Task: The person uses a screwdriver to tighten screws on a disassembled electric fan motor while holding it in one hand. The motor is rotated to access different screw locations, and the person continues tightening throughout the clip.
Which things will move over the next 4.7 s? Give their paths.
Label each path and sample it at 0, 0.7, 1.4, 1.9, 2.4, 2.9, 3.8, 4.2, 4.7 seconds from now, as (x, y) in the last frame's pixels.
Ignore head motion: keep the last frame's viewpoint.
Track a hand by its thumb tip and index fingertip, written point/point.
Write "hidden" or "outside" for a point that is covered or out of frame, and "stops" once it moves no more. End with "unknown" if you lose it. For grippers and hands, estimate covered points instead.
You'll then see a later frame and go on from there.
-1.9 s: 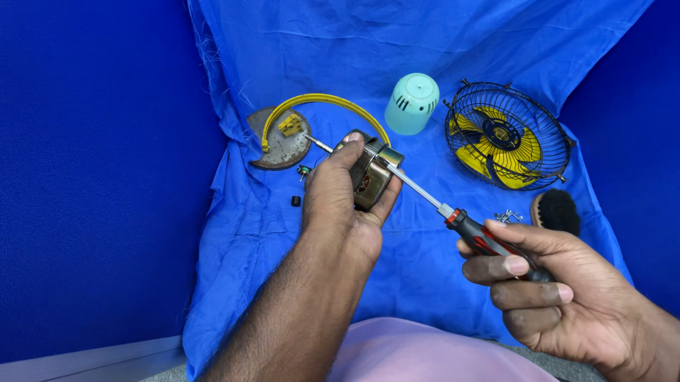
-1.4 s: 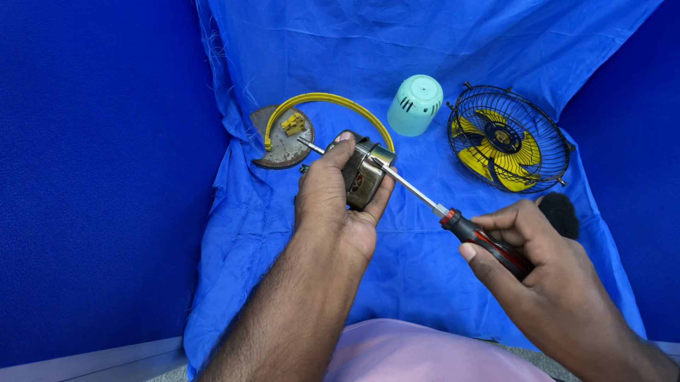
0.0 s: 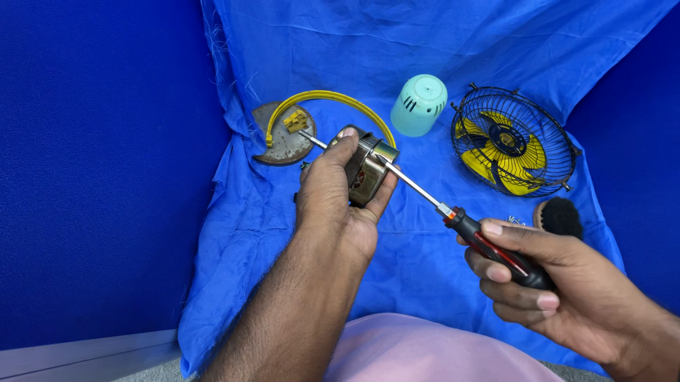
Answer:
left hand: (349, 135)/(353, 137) (343, 139)/(349, 140) (351, 141)/(357, 143) (349, 144)/(354, 147) (350, 143)/(356, 146) (356, 145)/(362, 149) (354, 141)/(358, 144) (356, 143)/(361, 148) (357, 144)/(362, 148)
right hand: (494, 226)/(487, 257) (470, 240)/(492, 215) (495, 225)/(475, 253) (468, 252)/(480, 238) (465, 252)/(486, 235) (496, 232)/(477, 255) (475, 249)/(497, 226) (497, 225)/(484, 248) (487, 239)/(484, 255)

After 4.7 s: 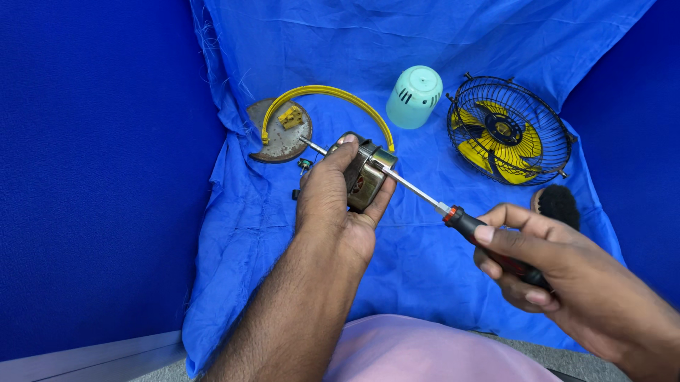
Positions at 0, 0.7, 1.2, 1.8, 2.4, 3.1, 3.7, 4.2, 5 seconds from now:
right hand: (482, 232)/(480, 247) (468, 243)/(492, 222) (473, 239)/(492, 213) (493, 221)/(470, 253) (463, 244)/(467, 237) (469, 239)/(491, 215) (487, 222)/(468, 252) (480, 228)/(478, 252) (466, 243)/(488, 228)

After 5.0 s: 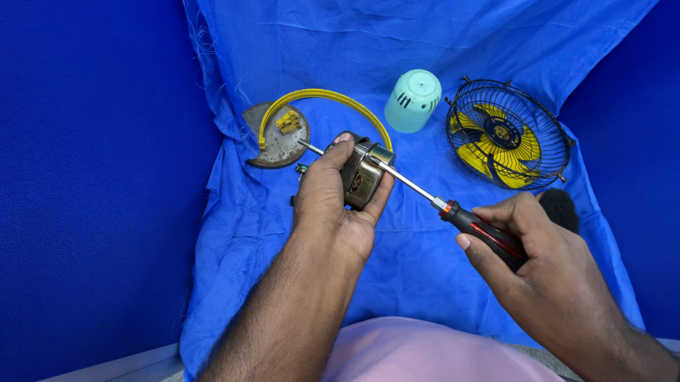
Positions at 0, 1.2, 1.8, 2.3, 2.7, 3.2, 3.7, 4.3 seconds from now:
right hand: (467, 245)/(489, 230) (486, 226)/(477, 252) (467, 239)/(492, 218) (470, 241)/(491, 217) (475, 244)/(492, 216) (495, 218)/(476, 248) (482, 226)/(474, 254) (471, 243)/(493, 219)

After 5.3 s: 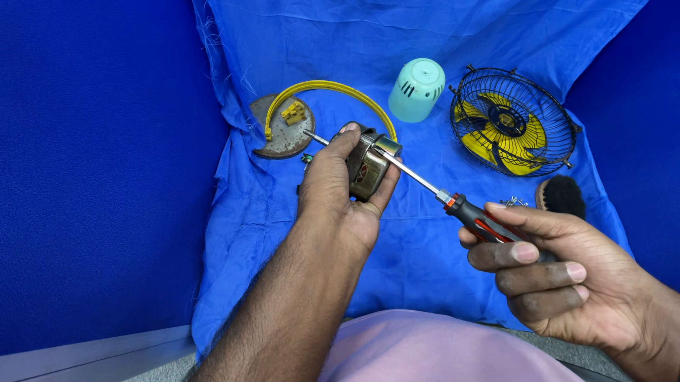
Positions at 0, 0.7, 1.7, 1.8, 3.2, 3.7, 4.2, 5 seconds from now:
right hand: (501, 208)/(482, 242) (469, 234)/(491, 215) (484, 229)/(496, 194) (484, 229)/(496, 195) (508, 203)/(480, 240) (480, 227)/(483, 220) (478, 234)/(502, 214) (479, 234)/(503, 209)

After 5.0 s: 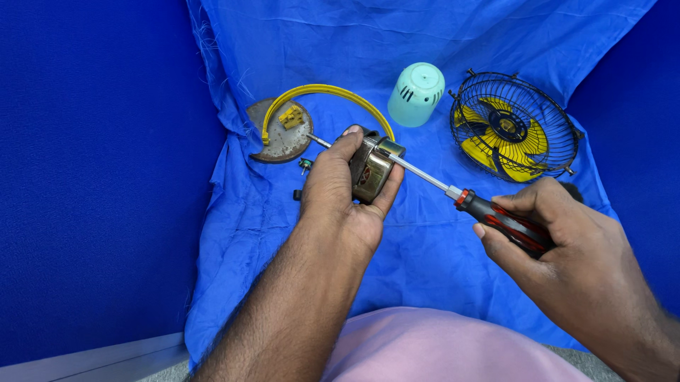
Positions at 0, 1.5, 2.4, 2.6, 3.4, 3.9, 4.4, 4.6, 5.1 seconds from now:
red and black screwdriver: (469, 202) (466, 204) (468, 198) (470, 196) (466, 200) (460, 207) (458, 214) (457, 216) (454, 206)
right hand: (483, 237)/(506, 212) (482, 239)/(503, 215) (488, 232)/(506, 202) (488, 230)/(505, 201) (481, 234)/(498, 204) (485, 220)/(486, 235) (496, 214)/(474, 249) (485, 222)/(478, 256) (464, 236)/(491, 218)

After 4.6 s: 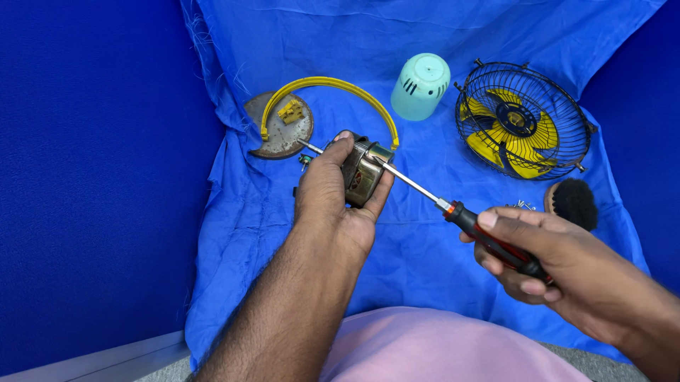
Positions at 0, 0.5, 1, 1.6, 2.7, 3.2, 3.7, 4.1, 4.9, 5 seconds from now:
right hand: (486, 221)/(479, 255) (465, 235)/(492, 216) (467, 231)/(479, 233) (473, 223)/(473, 240) (465, 232)/(482, 223) (487, 213)/(474, 251) (463, 237)/(493, 224) (467, 237)/(502, 211) (480, 224)/(484, 248) (487, 220)/(479, 250)

